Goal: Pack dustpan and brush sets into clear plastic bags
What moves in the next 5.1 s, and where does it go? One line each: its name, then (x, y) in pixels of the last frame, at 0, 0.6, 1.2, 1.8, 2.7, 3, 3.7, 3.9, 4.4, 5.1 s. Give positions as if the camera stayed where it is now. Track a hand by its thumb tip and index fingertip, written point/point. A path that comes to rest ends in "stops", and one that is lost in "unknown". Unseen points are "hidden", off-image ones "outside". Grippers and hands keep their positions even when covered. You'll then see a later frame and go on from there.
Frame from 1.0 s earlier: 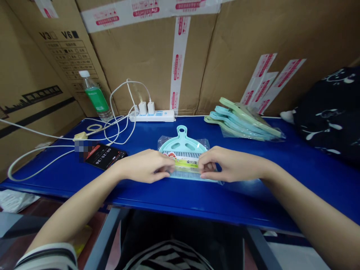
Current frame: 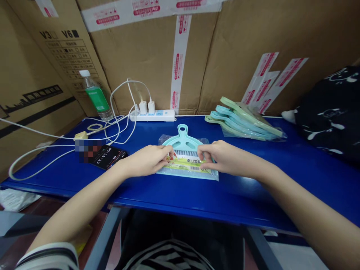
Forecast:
yellow label card: (186, 164) (188, 163) (185, 162) (186, 161) (185, 160) stops
left hand: (166, 161)/(169, 162) (163, 158)/(182, 163) (168, 161)/(182, 164) (154, 155)/(170, 161) (164, 156)/(158, 160) (159, 156)/(157, 154) (155, 154)/(158, 152) (155, 153)/(158, 151) (156, 155)/(157, 153) (158, 144)/(154, 145)
right hand: (198, 167)/(203, 163) (209, 160)/(202, 161) (195, 166)/(185, 168) (204, 168)/(209, 177) (205, 163)/(216, 167) (212, 164)/(213, 161) (210, 163)/(208, 159) (212, 161)/(209, 158) (209, 161)/(209, 160) (204, 147)/(212, 152)

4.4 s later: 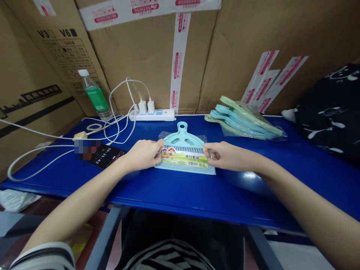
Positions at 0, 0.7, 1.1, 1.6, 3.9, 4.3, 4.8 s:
light blue dustpan: (183, 150) (183, 151) (183, 151) (183, 151) (170, 142) (168, 141) (165, 142)
light blue hand brush: (183, 143) (183, 144) (183, 144) (183, 144) (168, 136) (168, 136) (164, 136)
clear plastic bag: (184, 153) (184, 153) (184, 153) (184, 153) (169, 143) (168, 143) (164, 144)
yellow label card: (183, 157) (184, 158) (184, 158) (184, 158) (172, 148) (172, 147) (168, 148)
stack of bagged dustpan sets: (246, 123) (246, 123) (246, 123) (246, 123) hidden (224, 128) (214, 132)
bagged green dustpan and brush set: (250, 114) (250, 114) (250, 114) (250, 114) hidden (226, 119) (217, 122)
left hand: (156, 155)/(157, 153) (158, 143)/(154, 145) (147, 149)/(148, 147) (148, 149)/(149, 148) (160, 157)/(163, 148) (167, 157)/(165, 143) (162, 157)/(163, 140)
right hand: (209, 161)/(209, 159) (204, 147)/(213, 152) (211, 148)/(217, 155) (210, 149)/(213, 156) unknown

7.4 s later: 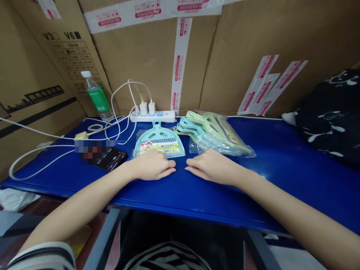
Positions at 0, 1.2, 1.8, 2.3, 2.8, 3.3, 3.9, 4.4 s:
clear plastic bag: (160, 143) (160, 143) (160, 143) (160, 143) (160, 143) (160, 143) (160, 143) (163, 151)
yellow label card: (160, 146) (160, 146) (160, 146) (160, 146) (160, 146) (160, 146) (160, 146) (171, 148)
stack of bagged dustpan sets: (214, 137) (214, 137) (214, 136) (217, 135) (231, 132) (241, 131) (253, 131) (250, 130)
bagged green dustpan and brush set: (217, 128) (217, 128) (218, 127) (223, 127) (238, 125) (252, 123) (265, 124) (264, 124)
left hand: (173, 170)/(164, 171) (173, 170)/(164, 171) (171, 157)/(167, 159) (165, 153)/(160, 145) (165, 155)/(161, 144) (164, 155)/(160, 146) (166, 156)/(162, 156) (167, 151)/(163, 153)
right hand: (186, 167)/(195, 173) (188, 166)/(193, 169) (195, 150)/(189, 146) (199, 144)/(192, 146) (208, 137)/(200, 140) (220, 134)/(209, 137) (223, 136)/(213, 134) (185, 163)/(179, 163)

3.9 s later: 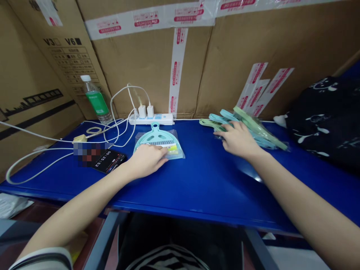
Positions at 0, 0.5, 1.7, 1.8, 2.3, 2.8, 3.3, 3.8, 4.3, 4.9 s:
light blue dustpan: (160, 142) (160, 144) (184, 159) (185, 158) (185, 160) (185, 163) (183, 162) (184, 163) (183, 154) (187, 147)
light blue hand brush: (157, 139) (158, 139) (177, 156) (178, 155) (180, 157) (181, 158) (180, 158) (183, 158) (181, 150) (185, 143)
clear plastic bag: (160, 144) (162, 153) (190, 159) (190, 158) (191, 161) (191, 162) (188, 162) (193, 161) (190, 154) (187, 151)
yellow label card: (170, 149) (170, 150) (190, 155) (191, 154) (195, 152) (184, 132) (159, 130) stops
left hand: (165, 158)/(161, 157) (166, 153)/(162, 155) (162, 149)/(156, 150) (162, 147)/(156, 150) (162, 147)/(155, 153) (170, 158)/(156, 157) (170, 158)/(156, 156) (176, 186)/(185, 163) (173, 161)/(183, 160) (172, 156)/(181, 157)
right hand: (220, 138)/(210, 137) (183, 164)/(178, 164) (196, 148)/(198, 151) (195, 148)/(200, 154) (198, 152)/(205, 154) (188, 128)/(185, 127) (167, 127)/(164, 125) (196, 146)/(194, 148) (195, 141)/(186, 136) (197, 135)/(194, 124)

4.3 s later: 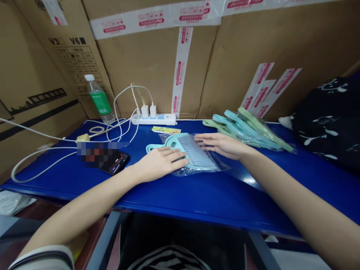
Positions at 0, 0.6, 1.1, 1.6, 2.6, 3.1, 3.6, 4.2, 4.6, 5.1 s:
light blue dustpan: (188, 155) (193, 148) (212, 130) (190, 154) (195, 157) (193, 156) (193, 156) (192, 150) (188, 150) (195, 129)
light blue hand brush: (184, 151) (189, 143) (208, 123) (187, 149) (191, 153) (192, 153) (187, 152) (192, 155) (199, 152) (206, 147)
clear plastic bag: (195, 155) (192, 152) (141, 107) (107, 121) (106, 129) (105, 135) (92, 153) (103, 149) stops
left hand: (177, 162)/(186, 161) (176, 157)/(184, 158) (130, 119)/(135, 126) (93, 132)/(98, 135) (133, 143)/(129, 132) (130, 145)/(131, 136) (122, 140)/(123, 139) (171, 164)/(165, 160) (163, 154)/(162, 149) (171, 125)/(172, 122)
right hand: (198, 142)/(189, 136) (201, 135)/(198, 125) (218, 125)/(214, 113) (198, 139)/(192, 125) (202, 146)/(197, 137) (201, 144)/(192, 138) (184, 159)/(177, 157) (183, 168)/(182, 164) (191, 150)/(189, 145) (202, 149)/(196, 143)

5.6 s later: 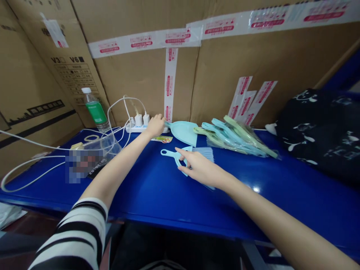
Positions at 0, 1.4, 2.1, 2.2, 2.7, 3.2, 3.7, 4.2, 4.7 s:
bagged green dustpan and brush set: (247, 134) (247, 134) (243, 131) (242, 129) (239, 116) (177, 159) (174, 162) (173, 164) (173, 165)
left hand: (162, 126)/(165, 123) (172, 136)/(171, 137) (163, 158)/(169, 156) (160, 160)/(167, 158) (156, 154)/(162, 150) (168, 167)/(166, 166) (157, 161)/(157, 162) (151, 161)/(152, 163) (151, 159)/(152, 160)
right hand: (179, 167)/(172, 150) (181, 172)/(176, 156) (232, 127)/(230, 129) unknown

